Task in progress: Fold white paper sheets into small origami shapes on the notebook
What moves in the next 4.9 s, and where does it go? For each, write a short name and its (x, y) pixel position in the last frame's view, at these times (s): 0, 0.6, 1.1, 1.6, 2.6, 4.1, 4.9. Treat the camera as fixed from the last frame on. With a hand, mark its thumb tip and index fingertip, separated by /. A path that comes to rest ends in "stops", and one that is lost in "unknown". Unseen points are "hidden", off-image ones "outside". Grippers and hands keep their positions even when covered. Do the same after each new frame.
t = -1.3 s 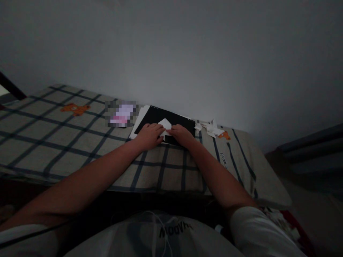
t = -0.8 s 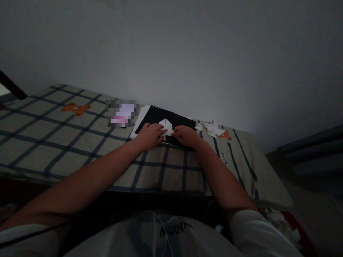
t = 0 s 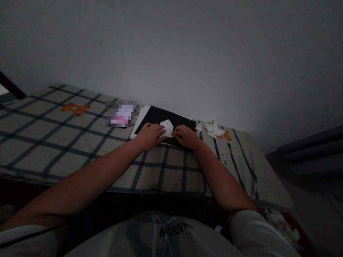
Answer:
left hand: (166, 137)/(166, 132) (166, 137)/(166, 131) (162, 134)/(166, 130) stops
right hand: (174, 136)/(171, 136) (171, 138)/(168, 136) (173, 134)/(168, 133) (176, 132)/(173, 129) (175, 134)/(172, 134) (174, 132)/(173, 130) (174, 132)/(177, 134)

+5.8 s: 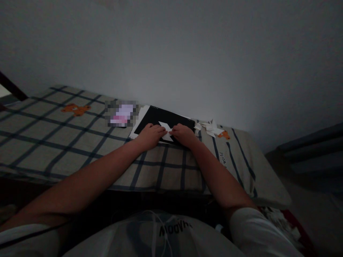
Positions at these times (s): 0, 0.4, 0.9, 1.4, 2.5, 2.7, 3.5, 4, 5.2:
white origami star: (167, 130) (167, 130) (168, 131) (168, 130) (168, 129) (169, 130) (200, 122) (212, 126) (215, 128)
left hand: (160, 136)/(167, 134) (160, 136)/(167, 134) (161, 136)/(168, 133) (167, 141)/(170, 132) (165, 141)/(166, 140) (164, 140)/(166, 138) (178, 145)/(182, 141) (185, 145)/(189, 142) (153, 143)/(155, 128)
right hand: (172, 134)/(170, 135) (170, 134)/(171, 136) (177, 136)/(176, 137) (176, 137)/(174, 138) (176, 131)/(177, 127) (176, 131)/(177, 130) (206, 125)/(207, 124) (221, 128)/(220, 126) (168, 144)/(168, 137)

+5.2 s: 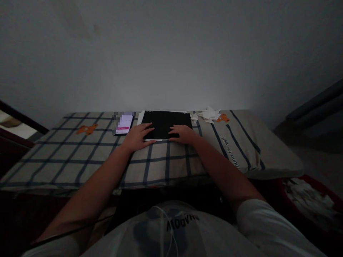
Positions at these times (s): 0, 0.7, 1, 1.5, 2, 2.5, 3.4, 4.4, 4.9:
white paper sheet: hidden (162, 135) (161, 136) (145, 123) (162, 117) (164, 123) (162, 120) (166, 122) (167, 127)
left hand: (155, 142)/(154, 129) (157, 140)/(159, 138) (152, 140)/(153, 138) (134, 104)/(134, 102) (145, 109)/(149, 109) (156, 125)/(160, 123) (163, 128)/(161, 131) (160, 129)/(161, 130) (161, 129)/(162, 127)
right hand: (170, 140)/(169, 134) (172, 131)/(169, 129) (170, 133)/(168, 130) (171, 123)/(166, 124) (180, 114)/(178, 114) (169, 134)/(170, 135) (171, 128)/(171, 130) (171, 129)/(172, 131) (172, 131)/(171, 131)

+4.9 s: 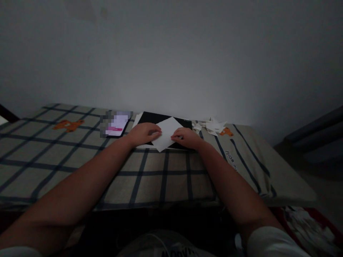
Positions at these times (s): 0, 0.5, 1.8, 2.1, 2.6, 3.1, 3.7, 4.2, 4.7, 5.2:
white paper sheet: (167, 133) (168, 134) (162, 129) (162, 130) (162, 133) (163, 135) (163, 131) stops
left hand: (161, 135)/(161, 133) (159, 140)/(162, 136) (158, 128)/(158, 126) (159, 131)/(158, 127) (158, 131)/(155, 133) (161, 136)/(158, 134) (160, 138)/(161, 131) (159, 135)/(159, 130) (157, 132)/(160, 128) (160, 130)/(166, 126)
right hand: (172, 139)/(171, 139) (182, 130)/(181, 125) (176, 137)/(171, 137) (174, 137)/(169, 138) (175, 133)/(169, 131) (174, 140)/(166, 136) (174, 134)/(170, 130) (176, 133)/(172, 132) (179, 135)/(173, 126) (179, 135)/(171, 131)

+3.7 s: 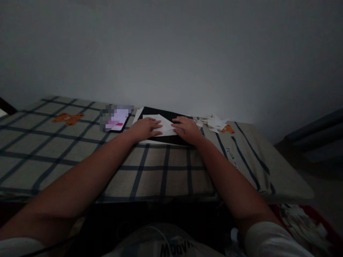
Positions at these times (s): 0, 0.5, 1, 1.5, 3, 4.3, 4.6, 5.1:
left hand: (161, 134)/(161, 126) (160, 130)/(160, 125) (158, 128)/(160, 123) (161, 126)/(167, 122) (159, 128)/(162, 122) stops
right hand: (175, 130)/(170, 126) (177, 129)/(173, 128) (179, 131)/(174, 122) (180, 131)/(172, 127) (174, 135)/(168, 132) (180, 134)/(173, 133) stops

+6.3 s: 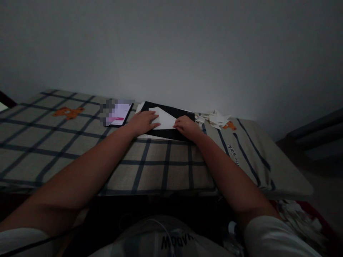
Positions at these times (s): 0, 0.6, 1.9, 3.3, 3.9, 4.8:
right hand: (176, 127)/(172, 129) (176, 128)/(172, 129) (182, 126)/(181, 124) (180, 126)/(176, 125) stops

